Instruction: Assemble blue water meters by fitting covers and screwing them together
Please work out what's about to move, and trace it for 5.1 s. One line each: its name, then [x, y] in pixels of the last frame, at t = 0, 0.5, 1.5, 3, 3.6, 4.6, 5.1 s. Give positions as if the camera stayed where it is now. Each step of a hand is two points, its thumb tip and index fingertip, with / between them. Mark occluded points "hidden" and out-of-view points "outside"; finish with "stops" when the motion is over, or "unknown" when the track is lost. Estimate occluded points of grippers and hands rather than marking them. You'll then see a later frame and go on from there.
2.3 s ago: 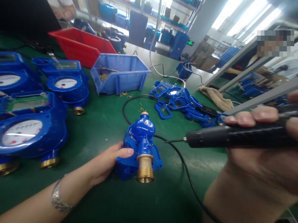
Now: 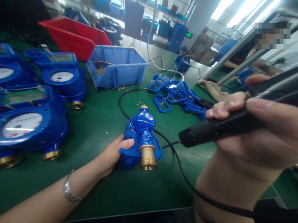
black electric screwdriver: [247, 115] [216, 118] [219, 127] hidden [157, 117] [180, 113] [191, 111]
blue water meter: [141, 140] [142, 141] hidden [135, 141] hidden [133, 140] [133, 140]
right hand: [245, 103]/[255, 81] [187, 127]/[194, 114] [209, 124]/[217, 99] unknown

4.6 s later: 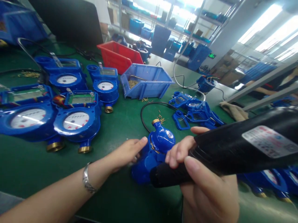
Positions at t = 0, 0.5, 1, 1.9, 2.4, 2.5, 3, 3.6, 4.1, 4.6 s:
black electric screwdriver: [228, 151] [238, 150] [233, 150] [221, 152] [239, 157] [231, 147] [201, 112] [194, 120] [199, 115] [269, 147]
blue water meter: [154, 154] [154, 154] [154, 154] [154, 154] [154, 154] [158, 161] [157, 158] [156, 157] [154, 158] [161, 159]
small brass screw: hidden hidden [154, 114] [157, 152] [157, 152] [151, 157] hidden hidden hidden hidden
left hand: [149, 137]/[148, 146] [163, 108]/[163, 106] [155, 112]/[153, 113] [153, 150]/[153, 154] [155, 149]/[153, 156] [153, 149]/[146, 141] [154, 158]/[149, 145] [152, 159]/[146, 146] [153, 159]/[147, 146] [152, 158]/[145, 148]
right hand: [188, 152]/[199, 130] [188, 157]/[198, 131] [189, 156]/[198, 132] [195, 157]/[202, 130] [272, 140]/[284, 127] [244, 131]/[250, 117] [174, 115]/[190, 112] [170, 121]/[182, 115] [170, 121]/[183, 112] [246, 136]/[246, 140]

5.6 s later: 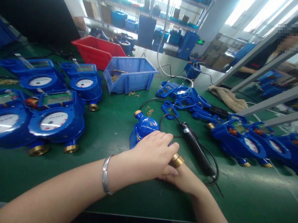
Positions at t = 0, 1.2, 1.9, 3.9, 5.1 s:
blue water meter: [148, 138] [139, 152] [145, 146] [136, 145] [143, 140]
left hand: [177, 175]/[176, 148] [124, 149]/[129, 135] [159, 182]/[159, 156] [136, 141]/[139, 136] [137, 172]/[147, 143]
right hand: [157, 173]/[154, 156] [151, 155]/[151, 135] [161, 146]/[155, 136] unknown

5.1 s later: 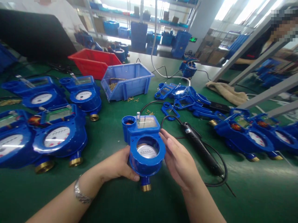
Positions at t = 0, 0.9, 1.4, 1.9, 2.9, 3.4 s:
blue water meter: [145, 146] [143, 148] [145, 148] [144, 149] [143, 155] [150, 167]
left hand: [143, 181]/[150, 149] [144, 179]/[147, 151] [147, 178]/[142, 152] [145, 175]/[140, 152] [141, 136]/[139, 129] [146, 199]/[130, 138]
right hand: [164, 141]/[160, 129] [133, 173]/[152, 148] [133, 167]/[149, 150] [136, 172]/[151, 151] [151, 126]/[146, 127] [189, 187]/[166, 131]

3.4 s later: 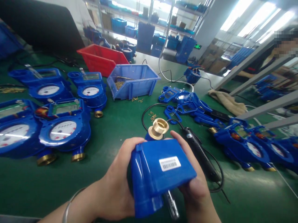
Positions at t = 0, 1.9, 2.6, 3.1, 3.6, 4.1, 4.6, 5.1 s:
blue water meter: [158, 168] hidden [117, 115] stops
blue water meter: [240, 146] [240, 146] [234, 150] [258, 168] [151, 164] [152, 160] [150, 161] [153, 161]
blue meter cover with window: [172, 115] [172, 115] [172, 115] [172, 115] [172, 115] [172, 115] [169, 112] [191, 126]
right hand: [199, 191]/[173, 135] [205, 146]/[211, 130] [257, 145]/[250, 142] [267, 164]/[262, 156] [159, 160]/[165, 147] [175, 117]/[183, 111] [167, 114]/[173, 108] [205, 124]/[188, 114]

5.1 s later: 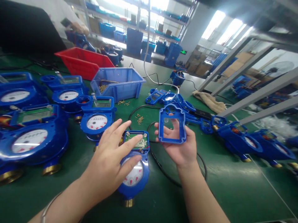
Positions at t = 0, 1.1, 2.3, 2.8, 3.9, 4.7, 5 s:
blue water meter: [133, 164] [133, 165] [125, 164] [126, 166] hidden [127, 164] [125, 164]
blue meter cover with window: [172, 125] [178, 123] [132, 144] [132, 145] [140, 145] [132, 143] [131, 145]
left hand: [136, 152]/[141, 137] [141, 159]/[137, 138] [111, 133]/[123, 135] [110, 134]/[126, 134] unknown
right hand: [182, 123]/[168, 114] [193, 126]/[179, 109] [137, 153]/[132, 125] [138, 154]/[130, 128] [156, 149]/[154, 119] [139, 152]/[133, 124] [138, 153]/[131, 125]

